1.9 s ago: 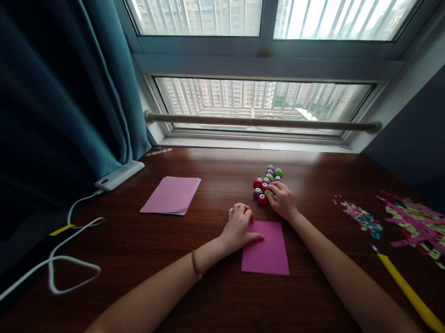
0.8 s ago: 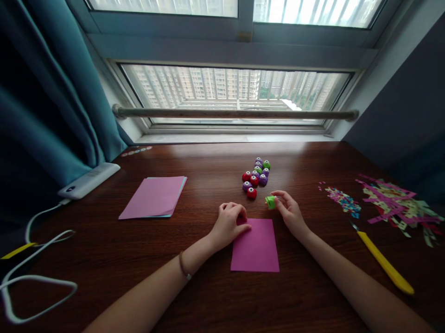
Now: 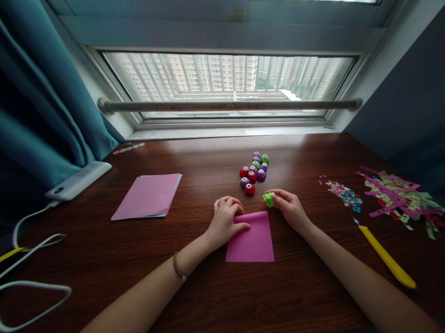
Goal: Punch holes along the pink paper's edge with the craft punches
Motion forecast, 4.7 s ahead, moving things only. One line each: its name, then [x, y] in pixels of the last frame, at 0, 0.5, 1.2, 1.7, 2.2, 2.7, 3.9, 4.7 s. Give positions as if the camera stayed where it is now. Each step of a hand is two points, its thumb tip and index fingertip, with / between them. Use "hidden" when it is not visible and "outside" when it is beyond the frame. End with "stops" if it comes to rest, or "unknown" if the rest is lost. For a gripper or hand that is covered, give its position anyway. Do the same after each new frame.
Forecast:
bright pink paper sheet: [251, 237] [249, 229] [250, 225] [250, 225] [248, 225] [249, 229] [246, 234] [245, 234]
green craft punch: [269, 199] [271, 198] [269, 198] [268, 199] [266, 201] [264, 202] [262, 209] [261, 209]
left hand: [251, 226]/[243, 216] [247, 216]/[244, 208] [246, 214]/[244, 208] [246, 214]/[245, 209] [245, 211]/[243, 206] [247, 216]/[245, 207] [254, 228]/[249, 214] [258, 238]/[256, 216]
right hand: [273, 196]/[267, 193] [273, 195]/[270, 192] [271, 202]/[269, 194] [271, 203]/[269, 194] [268, 205]/[266, 197] [265, 207]/[265, 200] [262, 214]/[257, 205] [263, 213]/[257, 203]

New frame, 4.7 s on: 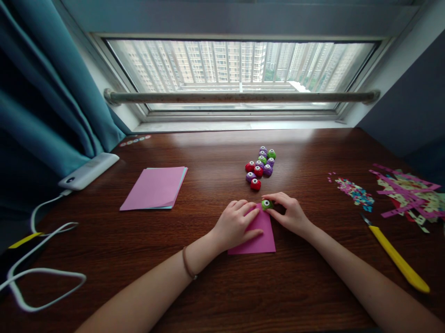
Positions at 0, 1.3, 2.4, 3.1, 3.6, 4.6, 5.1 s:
green craft punch: [267, 204] [267, 202] [269, 203] [266, 203] [280, 187] [294, 178] [294, 178]
left hand: [263, 233]/[261, 211] [263, 229]/[270, 205] [267, 224]/[271, 202] [260, 224]/[260, 196] [262, 227]/[261, 201] [261, 226]/[263, 210] [261, 226]/[263, 210]
right hand: [269, 209]/[263, 199] [268, 213]/[270, 212] [272, 215]/[266, 210] [268, 210]/[266, 193] [280, 192]/[281, 187] [269, 207]/[265, 207] [270, 209]/[269, 211]

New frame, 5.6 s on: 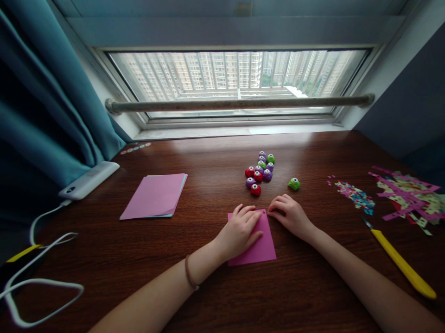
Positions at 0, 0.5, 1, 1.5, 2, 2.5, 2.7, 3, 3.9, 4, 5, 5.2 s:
red craft punch: [255, 190] [255, 190] [255, 190] [255, 190] [255, 190] [255, 190] [255, 189] [270, 199] [270, 209] [269, 211] [265, 217] [264, 217]
left hand: [262, 233]/[264, 216] [262, 233]/[264, 216] [261, 234]/[264, 215] [262, 233]/[264, 215] [260, 228]/[260, 212] [265, 236]/[253, 215] stops
right hand: [270, 212]/[270, 214] [291, 192]/[292, 193] [316, 181]/[317, 180] [338, 182]/[336, 181] [333, 177]/[333, 176] [263, 198]/[263, 190] [257, 194]/[255, 186] [272, 203]/[270, 197] [272, 214]/[270, 208] [272, 216]/[270, 210] [270, 222]/[266, 215] [269, 222]/[266, 214]

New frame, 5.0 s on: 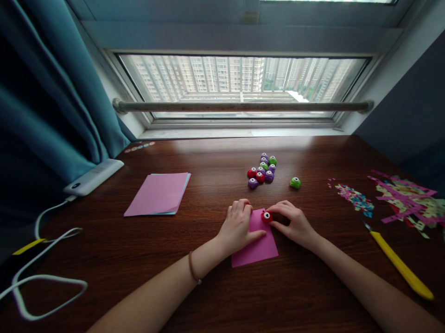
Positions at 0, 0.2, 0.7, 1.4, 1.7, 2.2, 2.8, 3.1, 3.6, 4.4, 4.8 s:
red craft punch: [267, 216] [267, 216] [267, 217] [269, 217] [270, 216] [270, 217] [265, 215] [268, 215] [266, 215] [281, 196] [271, 217]
left hand: [265, 233]/[254, 214] [265, 234]/[254, 214] [265, 230]/[262, 205] [262, 230]/[273, 215] [262, 231]/[273, 214] [260, 231]/[273, 213] [261, 228]/[262, 203] [262, 229]/[262, 205] [262, 230]/[262, 206] [261, 228]/[263, 208] [258, 227]/[264, 223]
right hand: [272, 222]/[268, 215] [271, 222]/[268, 214] [271, 227]/[265, 209] [273, 226]/[268, 221] [273, 226]/[268, 221] [273, 225]/[268, 221] [270, 223]/[266, 212] [272, 219]/[269, 213] [271, 220]/[267, 213] [284, 199]/[279, 196] [275, 218]/[268, 219]

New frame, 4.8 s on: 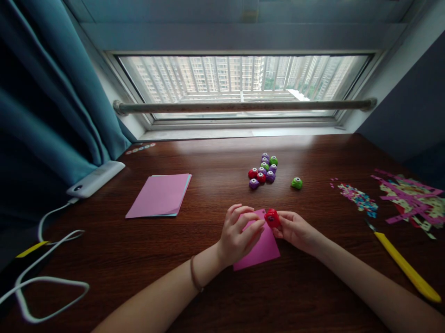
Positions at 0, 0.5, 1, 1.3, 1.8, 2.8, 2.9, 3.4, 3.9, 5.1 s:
red craft punch: [273, 218] [270, 224] [270, 228] [270, 227] [271, 230] [272, 225] [272, 226] [273, 227] stops
left hand: [260, 229]/[265, 225] [261, 230]/[264, 227] [260, 229]/[261, 229] [260, 227]/[261, 226] [266, 232]/[265, 231] [263, 235]/[269, 230] [262, 236]/[266, 235] [263, 233]/[265, 228] [265, 231]/[266, 231] [266, 235]/[268, 233]
right hand: [276, 219]/[269, 220] [269, 235]/[266, 228] [269, 240]/[267, 228] [270, 239]/[268, 228] [269, 245]/[266, 231] [271, 239]/[265, 225] stops

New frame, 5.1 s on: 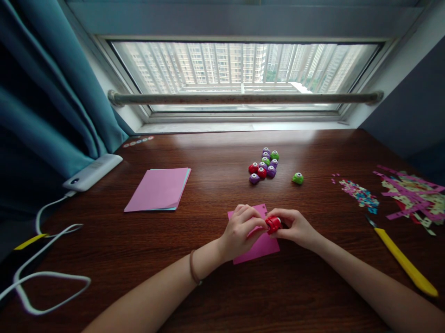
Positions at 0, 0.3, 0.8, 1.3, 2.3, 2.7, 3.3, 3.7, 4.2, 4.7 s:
red craft punch: [274, 225] [274, 220] [299, 183] [301, 182] stops
left hand: [266, 230]/[268, 228] [263, 228]/[264, 227] [260, 224]/[264, 225] [260, 219]/[260, 218] [267, 228]/[265, 228] [269, 232]/[269, 231] [270, 245]/[270, 247] [270, 242]/[271, 240] [271, 235]/[266, 211] [271, 238]/[265, 206]
right hand: [270, 235]/[266, 223] [273, 231]/[268, 217] [296, 188]/[300, 183] [300, 185]/[302, 182] [267, 230]/[268, 228] [273, 223]/[273, 223] [344, 175]/[342, 172] [322, 176]/[321, 176] [281, 194]/[277, 191] [253, 181]/[251, 174]

